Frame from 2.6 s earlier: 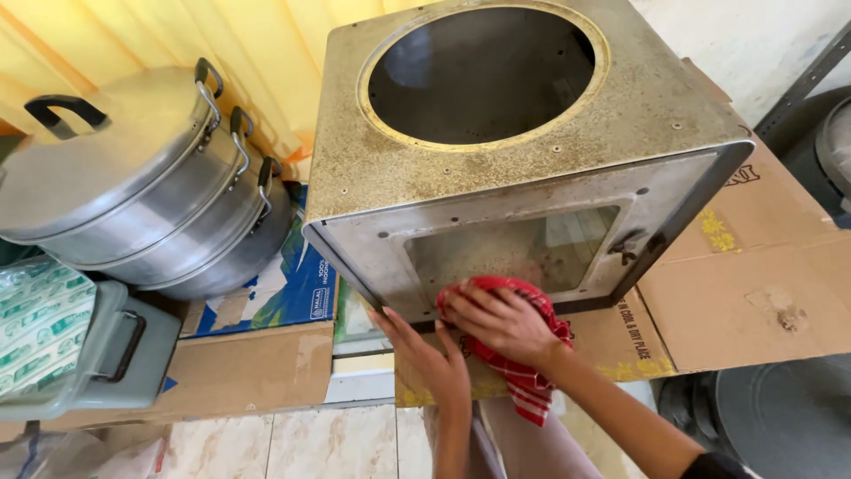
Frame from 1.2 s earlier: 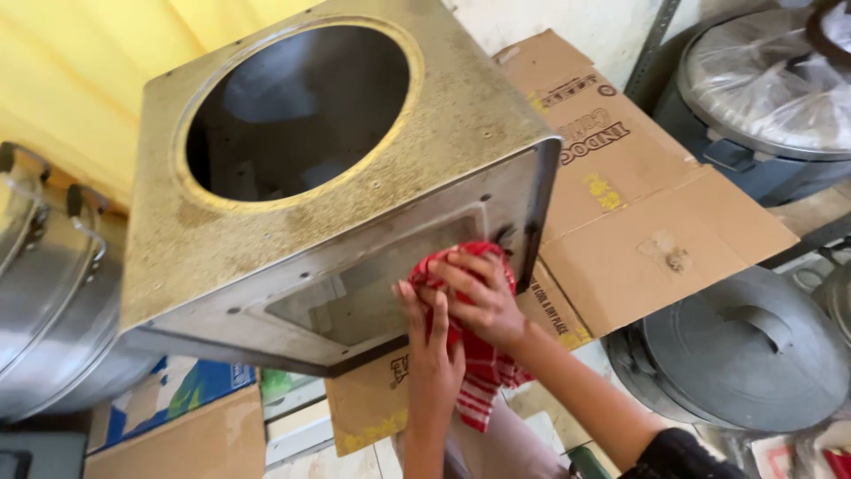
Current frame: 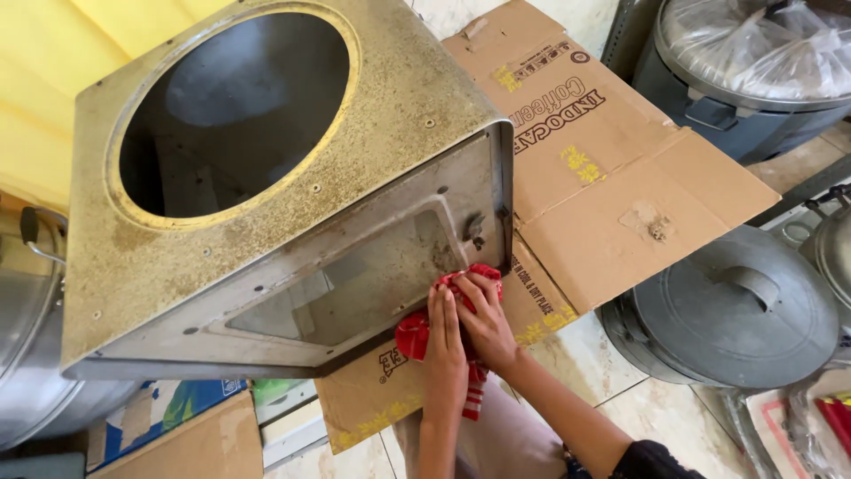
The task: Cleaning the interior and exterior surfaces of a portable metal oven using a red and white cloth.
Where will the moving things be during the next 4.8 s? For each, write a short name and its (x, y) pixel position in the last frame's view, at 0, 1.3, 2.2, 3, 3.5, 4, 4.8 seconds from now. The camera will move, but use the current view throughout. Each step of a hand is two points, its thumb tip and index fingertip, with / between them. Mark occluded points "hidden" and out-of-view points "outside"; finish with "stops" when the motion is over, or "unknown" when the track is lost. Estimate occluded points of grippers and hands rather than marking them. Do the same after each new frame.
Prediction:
red and white checked cloth: (452, 333) (417, 295) (385, 323) (376, 307) (439, 336) (520, 320) (631, 309)
metal oven door with glass window: (346, 286) (346, 286) (346, 286) (346, 286) (346, 286) (349, 315) (368, 360)
left hand: (451, 336)/(447, 292) (394, 312)/(359, 287) (372, 323)/(286, 323) (352, 329)/(268, 330) (394, 373)/(341, 357) (500, 317)/(493, 287) (577, 275)/(548, 265)
right hand: (453, 316)/(447, 291) (360, 294)/(341, 276) (311, 332)/(283, 310) (296, 330)/(262, 307) (370, 366)/(337, 345) (529, 315)/(530, 294) (664, 265)/(652, 236)

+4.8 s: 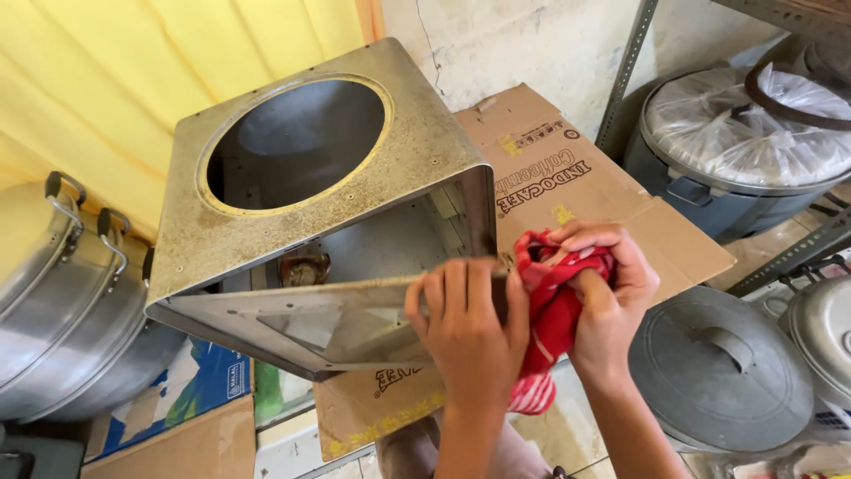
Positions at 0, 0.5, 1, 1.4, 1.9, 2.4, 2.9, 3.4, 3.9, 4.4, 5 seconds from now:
red and white checked cloth: (552, 306) (485, 444) (347, 467) (408, 318) (442, 238) (465, 271) (490, 305) (498, 327) (472, 333) (482, 324) (482, 331)
metal oven door with glass window: (356, 323) (275, 392) (220, 415) stops
left hand: (510, 273)/(491, 265) (436, 438)/(436, 451) (393, 470)/(299, 438) (427, 362)/(360, 296) (439, 271)/(426, 222) (454, 283)/(446, 245) (446, 309)/(435, 276) (444, 321)/(444, 288) (450, 325)/(445, 293) (459, 323)/(451, 295) (458, 319)/(452, 293)
right hand: (576, 276)/(565, 252) (473, 437)/(457, 466) (335, 458)/(332, 439) (405, 300)/(413, 287) (438, 210)/(436, 192) (453, 246)/(452, 230) (463, 309)/(458, 295) (473, 323)/(475, 300) (476, 299)/(482, 284) (465, 301)/(472, 290) (473, 302)/(484, 296)

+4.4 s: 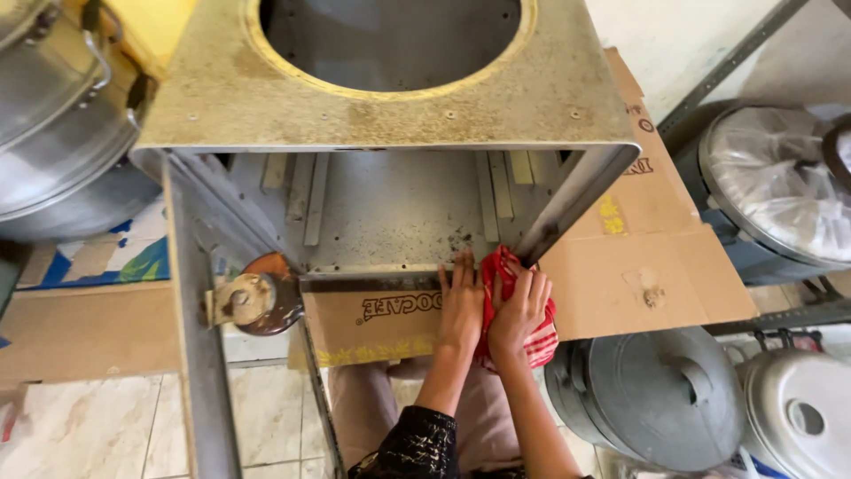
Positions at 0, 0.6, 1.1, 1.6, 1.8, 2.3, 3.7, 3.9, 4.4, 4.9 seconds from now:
red and white checked cloth: (513, 306) (506, 310) (516, 302) (513, 305) (512, 318) (507, 304) (505, 314) (504, 322) (506, 319) (491, 327)
left hand: (476, 292)/(477, 260) (477, 287)/(479, 259) (476, 290)/(479, 258) (476, 290)/(481, 260) (477, 289)/(480, 261) (484, 295)/(479, 261) (475, 289)/(480, 258) (471, 294)/(481, 262) (461, 290)/(474, 255) (365, 287)/(355, 261)
right hand: (503, 275)/(516, 268) (506, 277)/(521, 276) (515, 265)/(543, 261) (521, 260)/(553, 247) (501, 282)/(532, 266) (524, 257)/(552, 246) (514, 272)/(556, 249) (511, 281)/(555, 251) (502, 288)/(518, 286) (449, 285)/(460, 270)

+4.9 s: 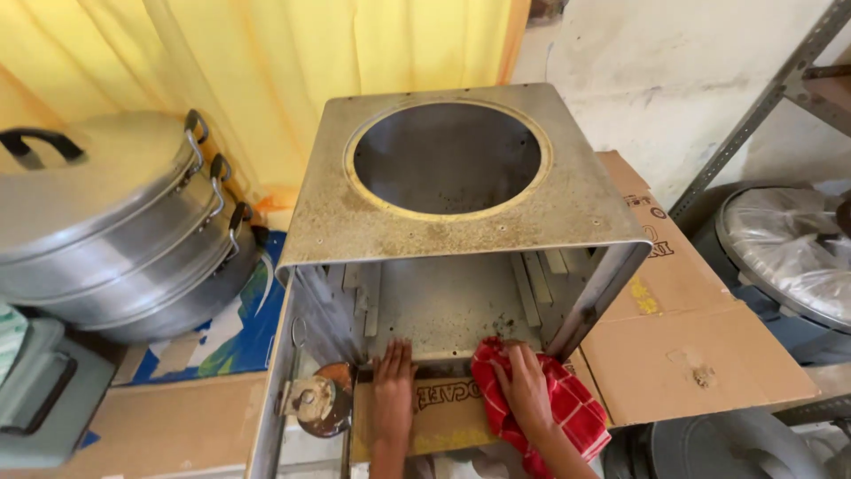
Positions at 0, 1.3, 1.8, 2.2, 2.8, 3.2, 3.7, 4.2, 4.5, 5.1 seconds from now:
red and white checked cloth: (543, 402) (546, 410) (506, 405) (538, 402) (526, 406) (527, 409) (543, 406) (506, 412) (553, 406) (522, 405)
left hand: (415, 366)/(406, 341) (419, 376)/(408, 351) (419, 380)/(406, 345) (419, 387)/(410, 347) stops
right hand: (496, 361)/(506, 346) (519, 348)/(522, 331) (425, 357)/(426, 336) (502, 354)/(499, 336) (493, 372)/(459, 343) (487, 377)/(461, 346) (507, 368)/(493, 344) (447, 385)/(422, 353) (518, 369)/(492, 345) (486, 381)/(452, 351)

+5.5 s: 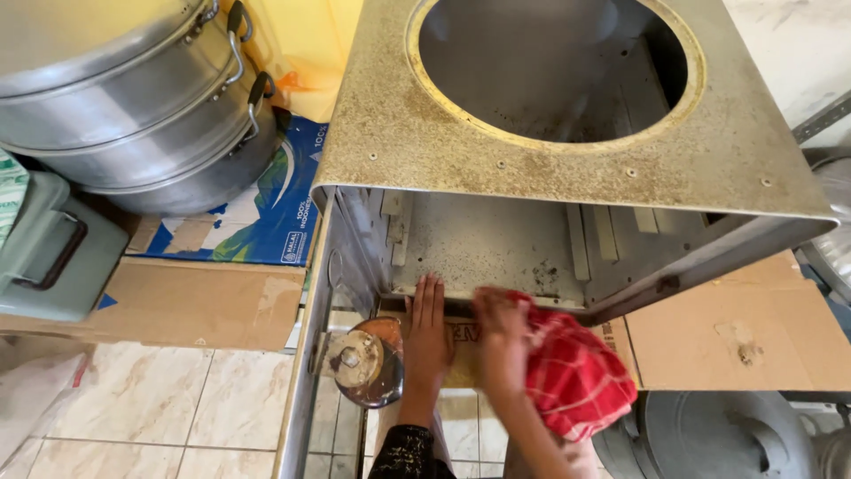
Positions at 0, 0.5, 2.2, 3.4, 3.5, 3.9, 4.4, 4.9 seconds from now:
red and white checked cloth: (565, 365) (585, 361) (846, 181) (707, 242) (612, 238) (732, 250) (605, 257) (749, 272)
left hand: (440, 321)/(437, 278) (442, 324)/(436, 279) (585, 217)/(600, 181) (503, 82)/(478, 102) (495, 81)/(474, 94) (503, 73)/(478, 85) (528, 86)/(501, 82) (516, 129)/(492, 75)
right hand: (508, 339)/(481, 292) (545, 331)/(523, 295) outside (712, 139)/(713, 154) (598, 152)/(605, 164) (793, 140)/(781, 132) (562, 139)/(573, 133) (784, 141)/(792, 132)

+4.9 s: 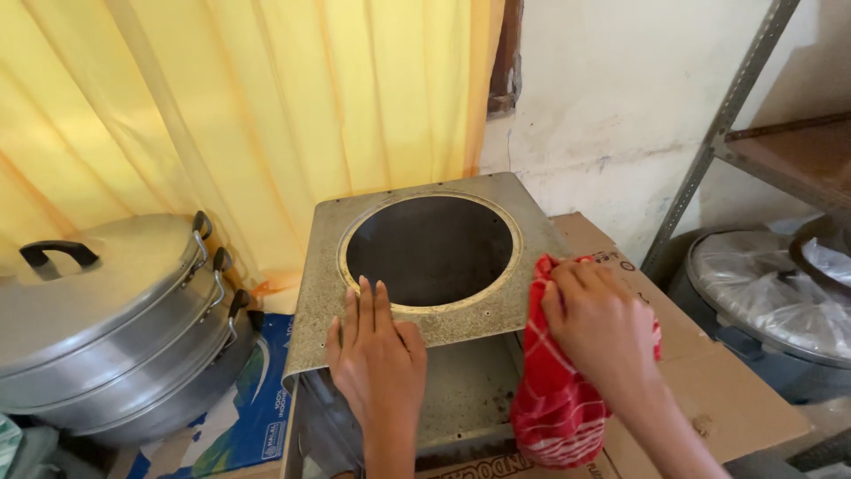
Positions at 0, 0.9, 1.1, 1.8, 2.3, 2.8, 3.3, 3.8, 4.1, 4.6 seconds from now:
red and white checked cloth: (565, 366) (509, 370) (458, 376) (489, 375) (530, 370) (418, 375) (481, 373) (427, 388) (472, 379) (511, 363)
left hand: (393, 317)/(374, 287) (385, 313)/(374, 282) (393, 312)/(368, 276) (383, 315)/(375, 290) (383, 325)/(373, 294) (342, 375)/(275, 312) (393, 337)/(334, 303) (369, 379)/(334, 310) (381, 343)/(368, 313) (431, 328)/(397, 296)
right hand: (543, 285)/(551, 276) (493, 303)/(497, 293) (408, 313)/(412, 304) (441, 311)/(447, 305) (513, 295)/(516, 280) (349, 332)/(354, 311) (450, 303)/(458, 290) (361, 332)/(368, 316) (448, 320)/(441, 303) (450, 318)/(457, 294)

